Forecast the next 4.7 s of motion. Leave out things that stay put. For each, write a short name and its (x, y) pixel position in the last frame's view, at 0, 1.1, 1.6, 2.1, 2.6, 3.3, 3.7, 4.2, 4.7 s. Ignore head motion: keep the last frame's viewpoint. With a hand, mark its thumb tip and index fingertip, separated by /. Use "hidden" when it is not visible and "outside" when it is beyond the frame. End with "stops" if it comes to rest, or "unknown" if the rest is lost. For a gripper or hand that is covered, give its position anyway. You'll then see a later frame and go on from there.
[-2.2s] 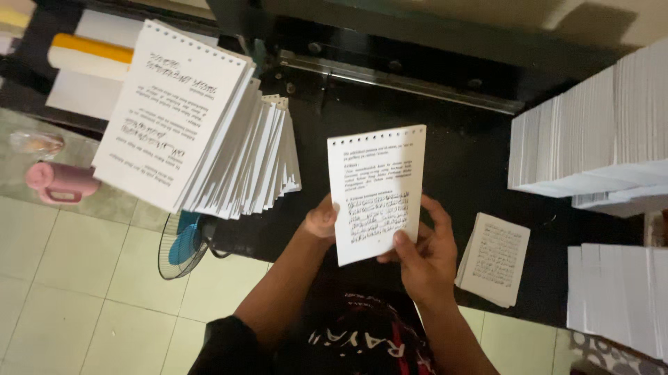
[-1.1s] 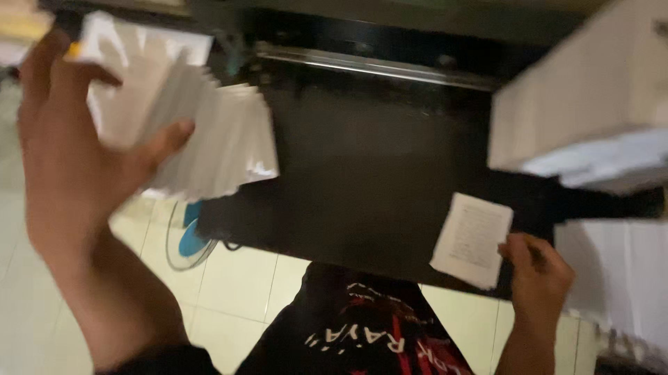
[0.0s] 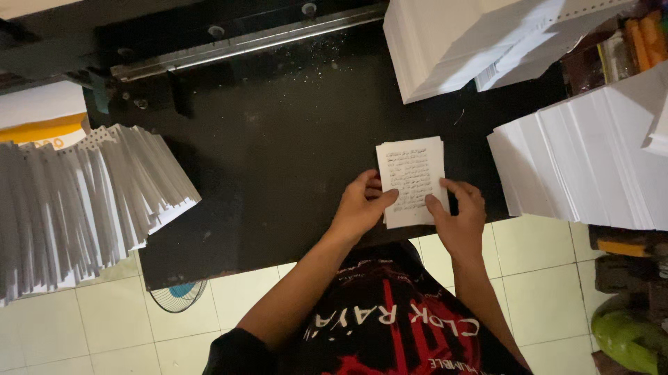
thin bundle of pages with Arabic text: (411, 181) (411, 184) (415, 183) (392, 198) (339, 189) (329, 187) (320, 176) (235, 147) (198, 101)
left hand: (400, 197)/(379, 181) (401, 195)/(388, 170) (404, 198)/(396, 169) (363, 214)/(363, 196) (324, 202)/(314, 187) (307, 194)/(296, 191) (296, 191)/(284, 190) (222, 176)/(220, 169) (247, 216)/(230, 199)
right hand: (430, 202)/(444, 186) (423, 211)/(445, 184) (422, 208)/(444, 185) (399, 219)/(430, 177) (338, 198)/(339, 184) (325, 190)/(329, 186) (318, 191)/(324, 177) (257, 177)/(267, 141) (212, 127)/(229, 100)

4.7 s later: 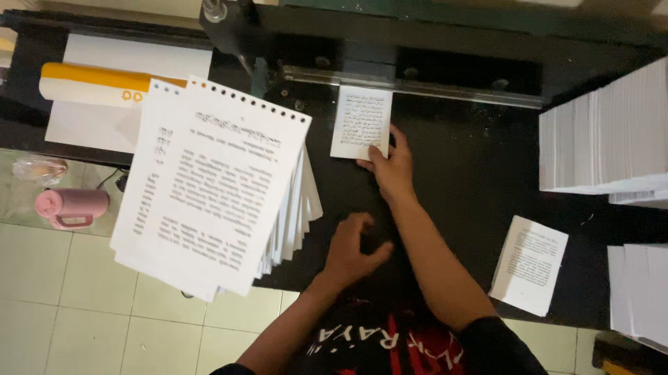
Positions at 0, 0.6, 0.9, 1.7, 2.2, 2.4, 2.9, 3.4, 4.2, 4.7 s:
thin bundle of pages with Arabic text: (362, 123) (362, 112) (363, 112) (369, 122) (433, 222) (450, 254) (249, 278) (269, 208) stops
left hand: (390, 250)/(373, 226) (405, 252)/(386, 228) (407, 251)/(387, 228) (402, 254)/(383, 227) (395, 273)/(422, 225) (406, 306)/(455, 260) (337, 349)/(220, 303) (338, 266)/(247, 231) (544, 288)/(501, 258) (540, 291)/(506, 257)
right hand: (373, 152)/(393, 132) (373, 136)/(392, 115) (373, 136)/(392, 115) (383, 154)/(404, 128) (451, 269)/(482, 222) (479, 307)/(509, 252) (573, 268)/(559, 250) (593, 277)/(596, 269) (555, 289)/(567, 277) (546, 294)/(565, 276)

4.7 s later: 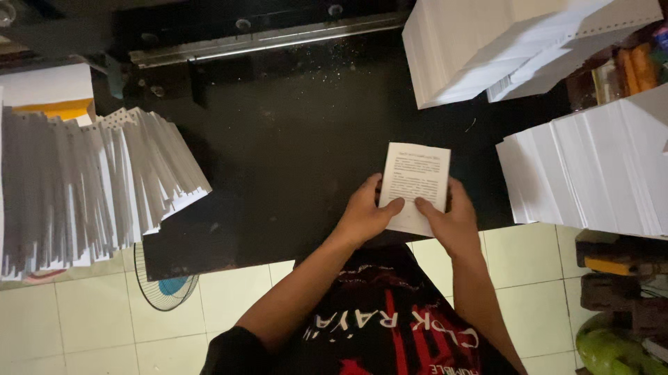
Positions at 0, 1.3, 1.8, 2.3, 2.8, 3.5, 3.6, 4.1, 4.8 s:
thin bundle of pages with Latin text: (414, 189) (396, 185) (379, 191) (383, 190) (382, 192) (337, 152) (312, 144) (252, 108) (231, 81)
left hand: (406, 206)/(384, 184) (373, 207)/(359, 177) (361, 203)/(358, 174) (360, 193)/(359, 186) (359, 196)/(352, 189) (323, 184)/(318, 165) (304, 179)/(299, 157) (253, 193)/(239, 183) (267, 206)/(257, 188)
right hand: (418, 207)/(439, 186) (398, 211)/(408, 190) (378, 208)/(394, 182) (375, 197)/(386, 189) (370, 194)/(380, 184) (352, 186)/(374, 157) (333, 182)/(353, 147) (265, 137)/(278, 109) (235, 102)/(252, 79)

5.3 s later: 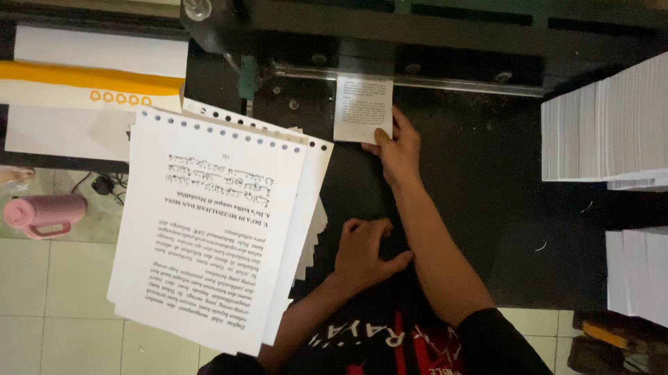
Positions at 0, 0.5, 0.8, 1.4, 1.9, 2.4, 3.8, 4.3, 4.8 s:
thin bundle of pages with Latin text: (363, 108) (363, 107) (399, 153) outside (169, 357) (191, 260) hidden hidden hidden
thick stack of punched pages: hidden hidden hidden hidden hidden hidden (212, 257) (514, 273) (508, 238)
left hand: (413, 259)/(392, 234) (409, 258)/(386, 231) (375, 238)/(367, 224) outside outside (299, 314)/(211, 278) (212, 356)/(153, 304) (451, 325)/(420, 243) (484, 277)/(473, 205)
right hand: (378, 135)/(394, 114) (380, 139)/(396, 116) (417, 192)/(434, 163) (536, 269)/(508, 241) (536, 238)/(512, 231) (520, 222)/(490, 212) (211, 217)/(216, 210) (566, 267)/(550, 207) (519, 280)/(557, 224)

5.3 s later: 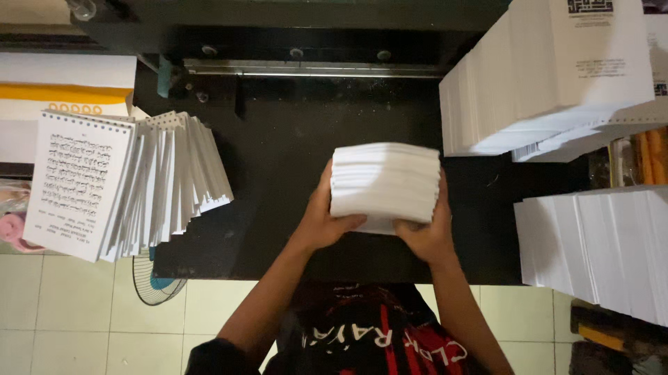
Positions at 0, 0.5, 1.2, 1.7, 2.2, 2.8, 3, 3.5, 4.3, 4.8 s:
thick stack of punched pages: (385, 185) (381, 176) (384, 202) (379, 199) (382, 202) (387, 204) (382, 201) stops
left hand: (367, 222)/(343, 160) (364, 215)/(338, 158) (364, 238)/(347, 175) (363, 243)/(345, 176) (359, 243)/(343, 175) (358, 242)/(349, 184) (357, 240)/(349, 182) (351, 243)/(344, 182) (350, 240)/(348, 185) (349, 239)/(348, 187)
right hand: (398, 229)/(440, 178) (388, 223)/(421, 179) (383, 262)/(437, 180) (364, 246)/(394, 167) (458, 237)/(445, 186) (421, 280)/(470, 193) (383, 278)/(413, 190) (394, 268)/(435, 198) (395, 279)/(417, 208) (371, 258)/(357, 179)

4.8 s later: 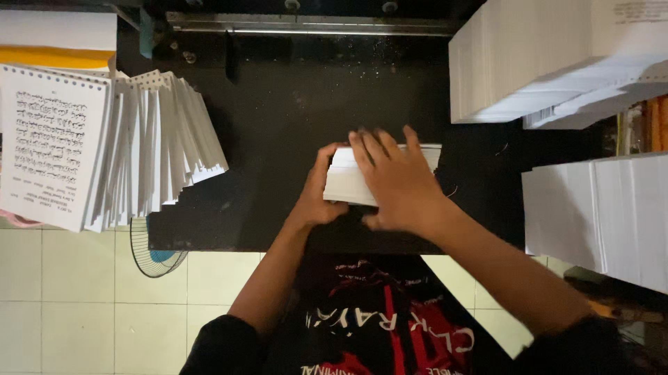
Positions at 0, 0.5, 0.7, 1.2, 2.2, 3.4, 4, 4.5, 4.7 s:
thick stack of punched pages: (379, 174) (375, 165) (367, 134) (363, 171) (390, 169) (400, 164) (437, 80) (440, 56) (444, 56)
left hand: (345, 209)/(345, 155) (357, 201)/(370, 143) (351, 164)/(370, 131) (362, 219)/(370, 206) (353, 201)/(355, 136) (361, 193)/(366, 134) (435, 64)/(428, 24) (416, 35)/(412, 47) (415, 37)/(401, 39)
right hand: (369, 229)/(354, 145) (393, 200)/(409, 138) (452, 203)/(416, 174) (387, 202)/(379, 188) (408, 219)/(472, 155) (412, 205)/(451, 158) (436, 134)/(435, 127) (436, 103)/(435, 113) (453, 104)/(440, 114)

